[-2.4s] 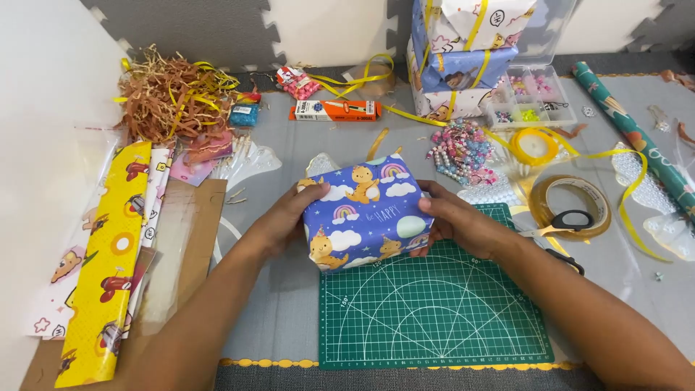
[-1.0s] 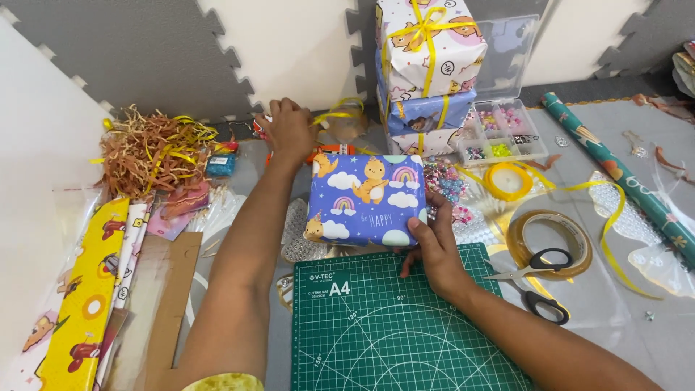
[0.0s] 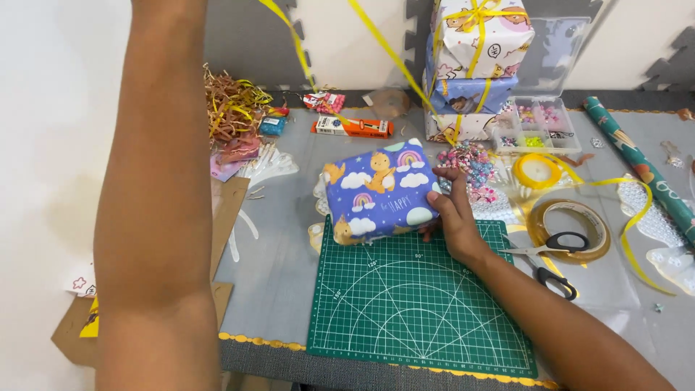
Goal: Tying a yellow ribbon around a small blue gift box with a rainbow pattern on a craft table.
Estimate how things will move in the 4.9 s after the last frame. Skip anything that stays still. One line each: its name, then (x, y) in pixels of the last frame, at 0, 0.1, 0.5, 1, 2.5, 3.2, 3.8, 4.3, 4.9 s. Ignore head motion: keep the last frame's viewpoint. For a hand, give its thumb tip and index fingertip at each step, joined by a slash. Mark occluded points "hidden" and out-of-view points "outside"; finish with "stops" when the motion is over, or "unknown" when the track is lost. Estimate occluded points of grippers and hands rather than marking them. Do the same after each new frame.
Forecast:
blue rainbow-patterned gift box: (380, 191) (375, 209) (356, 218) stops
cut length of yellow ribbon: (338, 76) (327, 73) (316, 136) (341, 158) (359, 180) (391, 175) (351, 158) (369, 154) (407, 144)
right hand: (432, 194)/(435, 176) (425, 199)/(422, 180) (413, 193)/(423, 181) (363, 199)/(353, 180) (370, 197)/(383, 166) (397, 184)/(403, 154) (411, 166)/(413, 160) (443, 139)/(446, 140) (496, 122)/(498, 123)

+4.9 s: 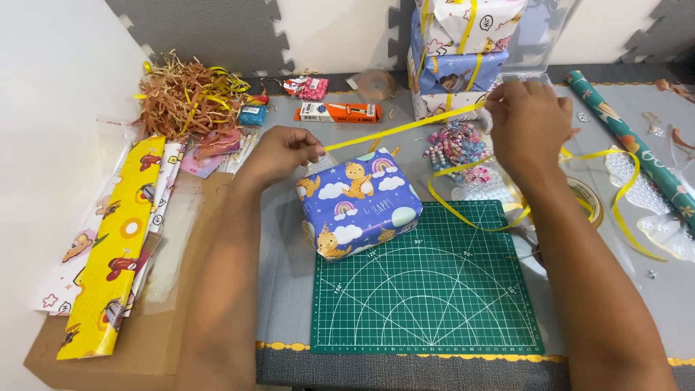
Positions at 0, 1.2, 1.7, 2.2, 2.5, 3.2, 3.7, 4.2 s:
blue rainbow-patterned gift box: (359, 204) (353, 210) (415, 216) outside (602, 121) (372, 190) (378, 193) (378, 193)
cut length of yellow ribbon: (407, 127) (296, 170) (302, 161) (594, 205) (451, 294) (394, 301) (380, 288) (368, 247)
left hand: (321, 149)/(322, 152) (274, 164)/(271, 164) (298, 159)/(299, 161) (624, 171)/(600, 161) (309, 206)/(308, 212) (275, 225)/(276, 232) (282, 220)/(285, 227) (284, 223)/(285, 224)
right hand: (493, 101)/(495, 101) (388, 271)/(357, 167) (449, 272)/(419, 165) (683, 134)/outside (586, 173)/(679, 110) (368, 237)/(399, 155) (388, 329)/(404, 296) (462, 264)/(456, 276)

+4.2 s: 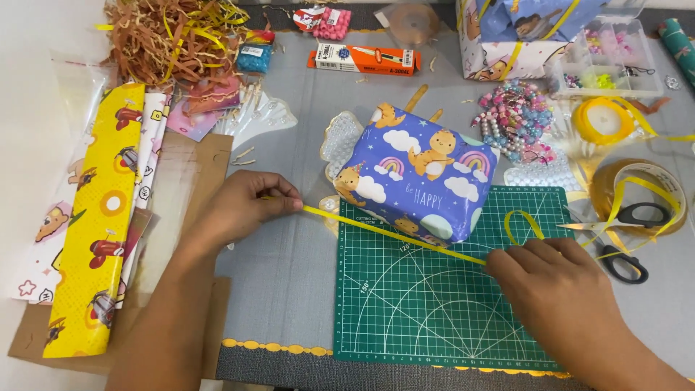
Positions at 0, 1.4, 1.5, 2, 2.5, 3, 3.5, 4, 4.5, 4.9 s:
blue rainbow-patterned gift box: (418, 174) (418, 174) (418, 174) (419, 169) (415, 206) (417, 210) (420, 216) (421, 220) (426, 226) (426, 226)
cut length of yellow ribbon: (402, 237) (325, 190) (326, 190) (327, 190) (319, 197) (302, 192) (397, 183) (452, 200) (442, 194) (432, 195)
left hand: (301, 203)/(301, 204) (304, 180)/(298, 184) (304, 180)/(298, 184) (305, 181)/(300, 186) (290, 190)/(289, 195) (257, 170)/(259, 165) (408, 177)/(402, 175) (440, 191)/(432, 189) (409, 192)/(419, 189) (421, 216)/(431, 193)
right hand: (513, 263)/(507, 278) (503, 231)/(490, 226) (496, 224)/(504, 197) (439, 238)/(484, 114) (452, 277)/(468, 159) (451, 286)/(452, 165) (452, 286)/(454, 170) (447, 287)/(453, 172) (506, 231)/(510, 207) (499, 232)/(490, 225)

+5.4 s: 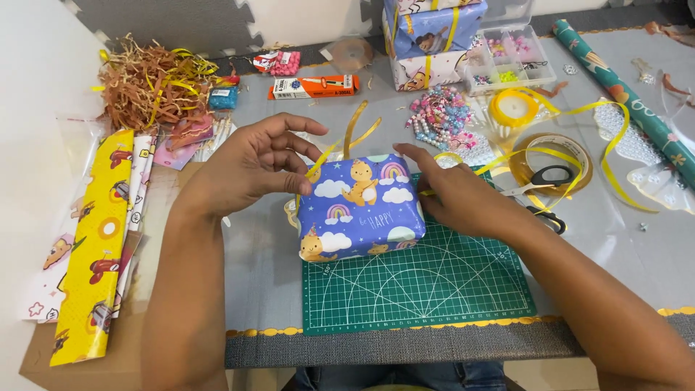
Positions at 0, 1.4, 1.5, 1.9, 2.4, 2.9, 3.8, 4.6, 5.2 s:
cut length of yellow ribbon: (319, 163) (341, 120) (355, 130) (352, 130) (365, 149) (362, 144) (357, 139) (357, 150) (352, 151)
left hand: (314, 193)/(322, 134) (353, 149)/(340, 136) (364, 159)/(353, 146) (361, 158)/(353, 147) (370, 174)/(364, 152) (373, 176)/(366, 165) (374, 168)/(367, 159) (366, 166)/(358, 156) (357, 159)/(351, 161)
right hand: (425, 200)/(402, 150) (444, 169)/(425, 154) (429, 171)/(412, 155) (419, 147)/(407, 157) (375, 130)/(388, 140) (370, 136)/(364, 114) (366, 151)/(365, 142) (373, 167)/(372, 156) (360, 150)/(350, 146)

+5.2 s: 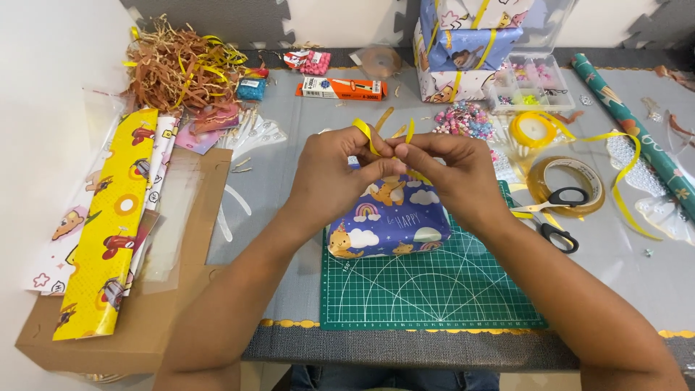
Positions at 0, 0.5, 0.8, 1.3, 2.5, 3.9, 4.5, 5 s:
blue rainbow-patterned gift box: (388, 213) (388, 213) (388, 213) (388, 213) (388, 213) (395, 235) (382, 224) (388, 220)
cut length of yellow ribbon: (393, 150) (384, 146) (426, 199) (381, 209) (365, 213) (379, 225) (370, 220) (372, 205)
left hand: (401, 158)/(391, 159) (382, 149)/(376, 161) (406, 225)/(403, 229) (360, 280)/(362, 264) (379, 321)/(360, 291) (319, 156)/(322, 159) (341, 153)/(334, 156) (384, 204)/(350, 178)
right hand: (400, 150)/(390, 145) (393, 156)/(389, 155) (361, 173)/(356, 175) (352, 175)/(354, 174) (350, 169)/(361, 166) (363, 183)/(361, 180) (353, 178)/(347, 169) (372, 167)/(376, 163)

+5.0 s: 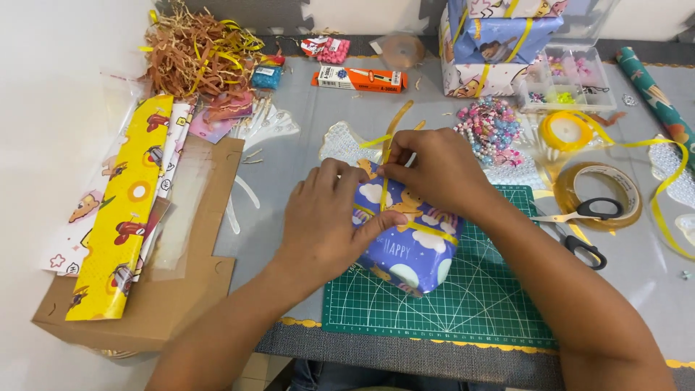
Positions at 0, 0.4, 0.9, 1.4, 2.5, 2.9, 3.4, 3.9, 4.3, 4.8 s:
cut length of yellow ribbon: (384, 209) (381, 208) (380, 204) (373, 210) (368, 194) (368, 194) (367, 190) (366, 188) (377, 181) (376, 173)
left hand: (396, 211)/(362, 180) (384, 205)/(364, 180) (386, 212)/(367, 192) (360, 197)/(362, 197) (360, 184)/(363, 180) (364, 180)/(343, 162) (372, 183)/(341, 158) (359, 204)/(362, 174) (371, 175)/(371, 173) (367, 171)/(370, 173)
right hand: (386, 169)/(391, 165) (388, 166)/(394, 162) (388, 165)/(394, 163) (398, 174)/(394, 173) (394, 181)/(382, 168) (389, 181)/(377, 180) (373, 188)/(371, 184) (387, 165)/(386, 175) (394, 157)/(390, 165) (394, 167)/(383, 164)

